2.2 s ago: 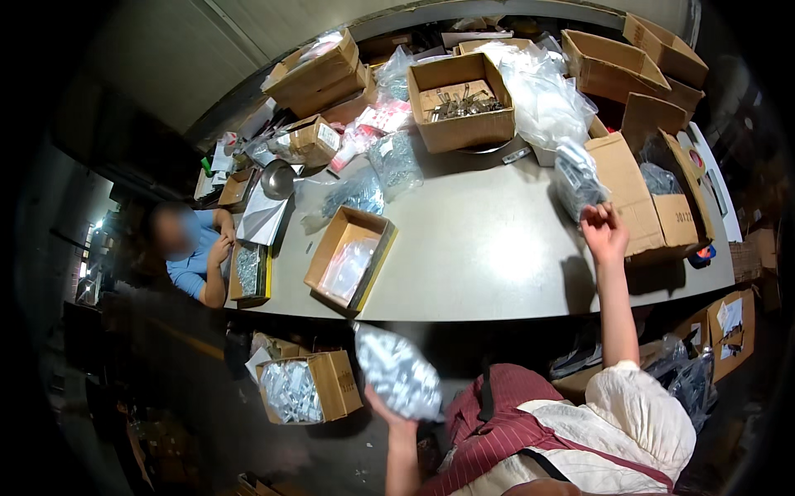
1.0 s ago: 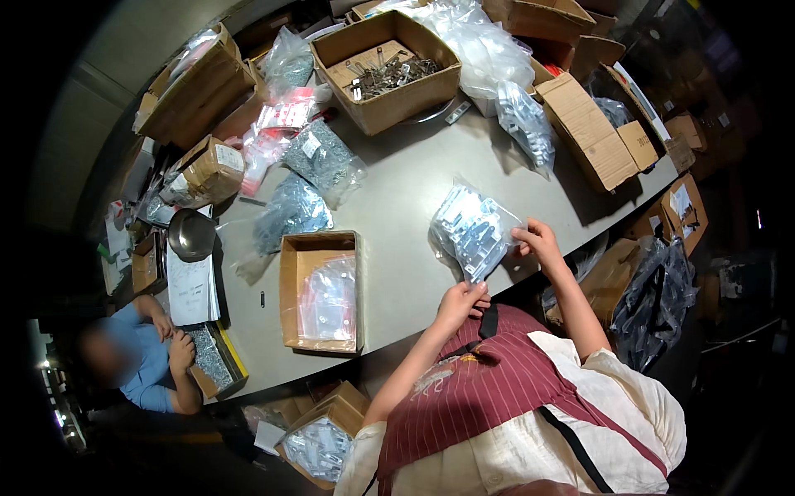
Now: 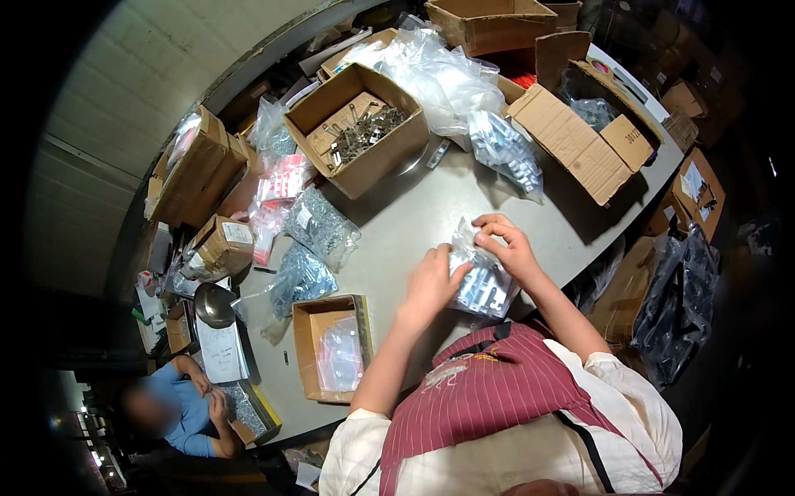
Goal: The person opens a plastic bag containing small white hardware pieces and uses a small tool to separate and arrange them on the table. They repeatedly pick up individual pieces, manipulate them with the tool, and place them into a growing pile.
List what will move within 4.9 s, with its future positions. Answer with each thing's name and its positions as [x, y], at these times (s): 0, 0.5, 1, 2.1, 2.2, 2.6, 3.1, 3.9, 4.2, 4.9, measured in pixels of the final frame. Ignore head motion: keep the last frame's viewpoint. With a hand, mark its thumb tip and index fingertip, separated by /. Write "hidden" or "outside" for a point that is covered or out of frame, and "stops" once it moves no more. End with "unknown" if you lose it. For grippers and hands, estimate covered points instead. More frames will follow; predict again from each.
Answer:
clear plastic parts bag: [482, 278] [469, 291] [471, 292] [469, 289] [469, 288] [469, 292] [468, 292] [469, 287] [461, 286] [460, 283]
bunch of white hardware pieces: [482, 285] [470, 296] [471, 294] [473, 289] stops
left hand: [466, 266]/[445, 252] [429, 272]/[421, 271] [430, 256]/[422, 256] [434, 272]/[431, 283] [433, 273]/[430, 283] [398, 282]/[393, 286] [433, 299]/[433, 307] [419, 309]/[415, 314] [405, 304]/[400, 312] [387, 305]/[393, 310]
right hand: [478, 241]/[479, 239] [443, 272]/[444, 246] [440, 257]/[440, 246] [448, 280]/[437, 259] [445, 291]/[440, 266] [453, 299]/[455, 277] [456, 323]/[434, 288] [470, 314]/[447, 284] [472, 311]/[452, 281] [482, 299]/[473, 273]

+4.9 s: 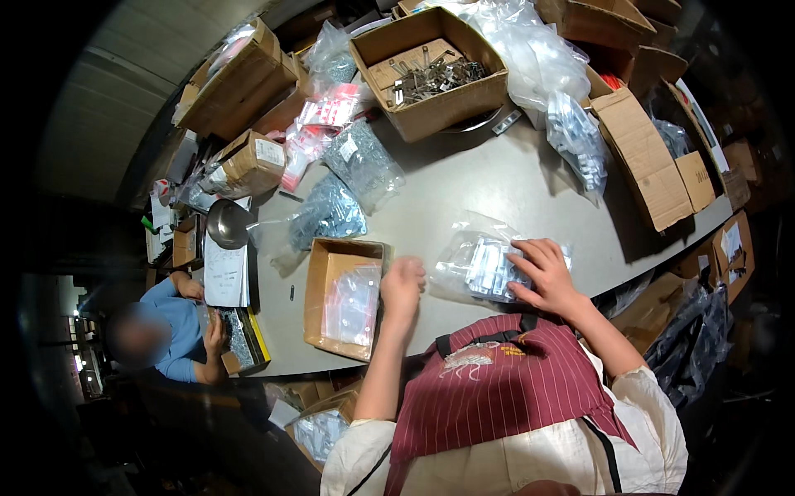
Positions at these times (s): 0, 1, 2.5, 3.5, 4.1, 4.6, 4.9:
left hand: [416, 262]/[420, 268] [447, 254]/[453, 246] [464, 270]/[465, 262] [430, 293]/[422, 292] [424, 260]/[424, 255] [458, 217]/[456, 216] [450, 217]/[449, 216]
right hand: [518, 284]/[517, 256] [519, 279]/[511, 268] [490, 283]/[481, 271] [485, 284]/[482, 277] [489, 282]/[482, 270] stops

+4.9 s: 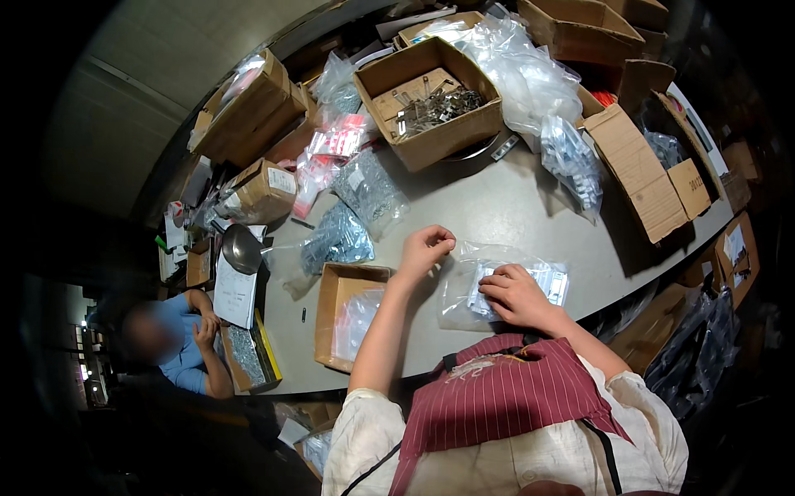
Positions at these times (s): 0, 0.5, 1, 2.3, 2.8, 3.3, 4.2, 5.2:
clear plastic parts bag: [504, 286] [504, 288] [505, 288] [506, 290] [491, 283] [488, 234] [508, 308] [515, 73]
bunch of white hardware pieces: [517, 288] [515, 288] [516, 289] [516, 293] [504, 284] [447, 271] stops
left hand: [452, 242]/[451, 242] [457, 240]/[457, 240] [452, 244]/[453, 241] [432, 419]/[425, 420] [427, 379]/[427, 379] [423, 361]/[427, 358] [492, 320]/[500, 301] [402, 342]/[383, 329]
right hand: [493, 301]/[485, 291] [493, 300]/[487, 291] [491, 300]/[486, 291] [564, 294]/[560, 300] [549, 280]/[549, 286] [519, 177]/[511, 178] [555, 321]/[545, 324] [541, 75]/[532, 53]

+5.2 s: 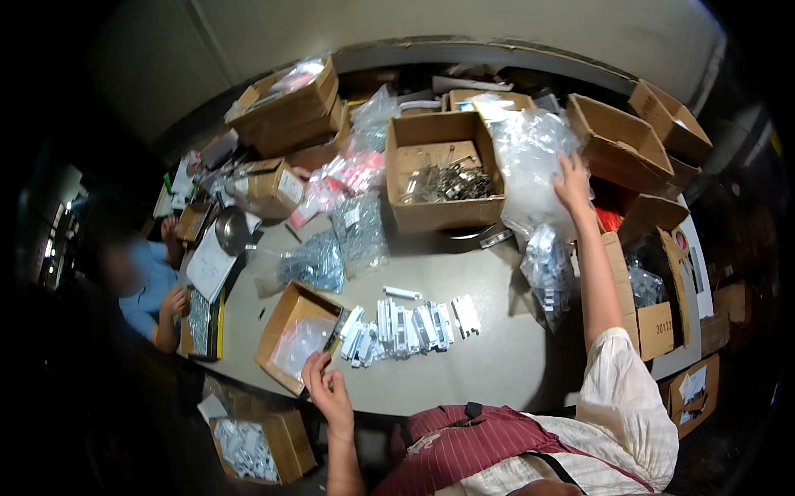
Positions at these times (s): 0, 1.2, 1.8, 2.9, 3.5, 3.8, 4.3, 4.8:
clear plastic parts bag: [544, 167] [549, 184] stops
open cardboard box with yellow and black sides: [301, 337] [303, 333] [303, 333] [299, 334] [282, 339] stops
small dark metal tool: hidden hidden [321, 345] hidden hidden hidden [384, 361] hidden
white rectangular hardware piece: hidden hidden hidden [482, 316] [459, 340] [422, 359] [431, 359] [429, 361]
left hand: [336, 371]/[325, 354] [314, 309]/[316, 294] [319, 362]/[316, 341] [305, 344]/[301, 327] [366, 358]/[363, 346] [415, 367]/[409, 368] [380, 344]/[393, 353] [397, 353]/[401, 356]
right hand: [567, 178]/[567, 154] [440, 298]/[435, 276] [329, 351]/[331, 346] [478, 324]/[489, 308] [459, 353]/[459, 343] [421, 375]/[422, 352] [433, 365]/[418, 353] [445, 366]/[426, 358]

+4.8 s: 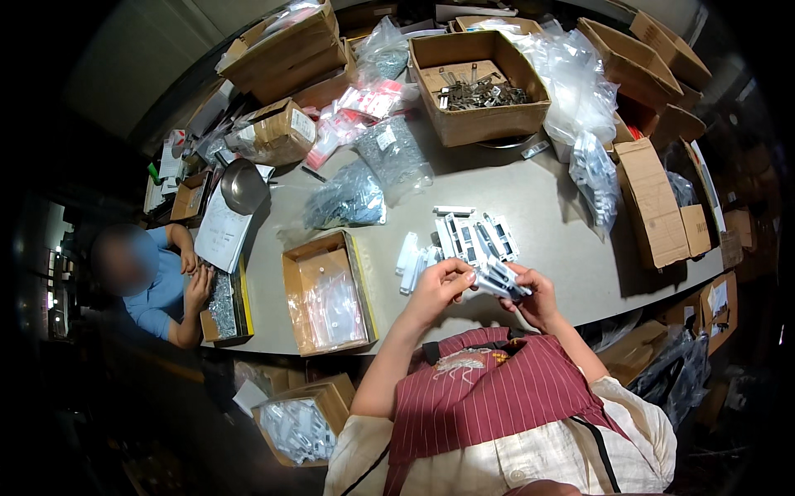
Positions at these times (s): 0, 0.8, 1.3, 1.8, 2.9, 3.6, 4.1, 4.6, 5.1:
small dark metal tool: hidden hidden [439, 295] hidden hidden [463, 301] [465, 296] [476, 293] [464, 305]
white rectangular hardware piece: [504, 278] [501, 288] [511, 283] [503, 272] [488, 279] [476, 283] [492, 283] [505, 278] [502, 298]
left hand: [473, 274]/[474, 278] [475, 289]/[477, 290] [436, 280]/[444, 288] [486, 297]/[475, 295] [472, 271]/[479, 285] [468, 284]/[473, 297] [466, 281]/[475, 292] [478, 275]/[485, 285] [502, 283]/[486, 289]
right hand: [519, 280]/[495, 277] [521, 287]/[499, 291] [528, 282]/[495, 285] [509, 273]/[491, 263] [497, 297]/[492, 264] [481, 302]/[480, 269] [498, 273]/[493, 266] [514, 264]/[507, 260] [499, 279]/[490, 278]

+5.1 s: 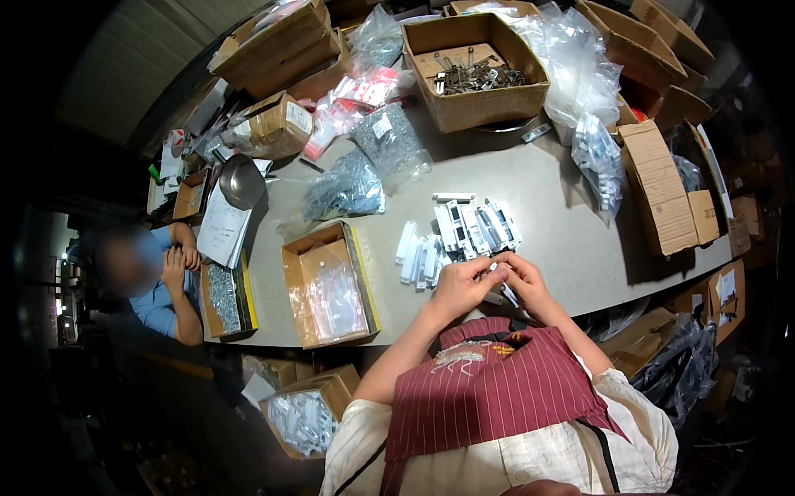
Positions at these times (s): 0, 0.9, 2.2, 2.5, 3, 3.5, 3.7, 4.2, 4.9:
small dark metal tool: [466, 293] [447, 312] [454, 286] [457, 289] [463, 296] [466, 293] [468, 292] [478, 309] [488, 297]
white rectangular hardware piece: [504, 286] [536, 256] [554, 255] stops
white rectangular hardware piece: hidden [483, 294] [494, 290] [487, 290] [490, 289] [492, 285] [540, 251] [604, 240] [604, 240]
white rectangular hardware piece: hidden [539, 294] [539, 294] [539, 294] [539, 294] [539, 294] [539, 294] [540, 280] [518, 273]
left hand: [504, 271]/[488, 277] [459, 279]/[463, 287] [474, 274]/[471, 289] [484, 283]/[483, 294] [483, 288]/[479, 302] [483, 284]/[475, 296] [465, 298]/[463, 312] [489, 287]/[499, 298] [508, 294]/[504, 305]
right hand: [501, 267]/[492, 265] [533, 252]/[536, 242] [487, 271]/[480, 288] [484, 276]/[477, 290] [489, 274]/[478, 297] [493, 269]/[492, 289] [540, 243]/[536, 257] [529, 290]/[535, 285] [509, 275]/[498, 272]

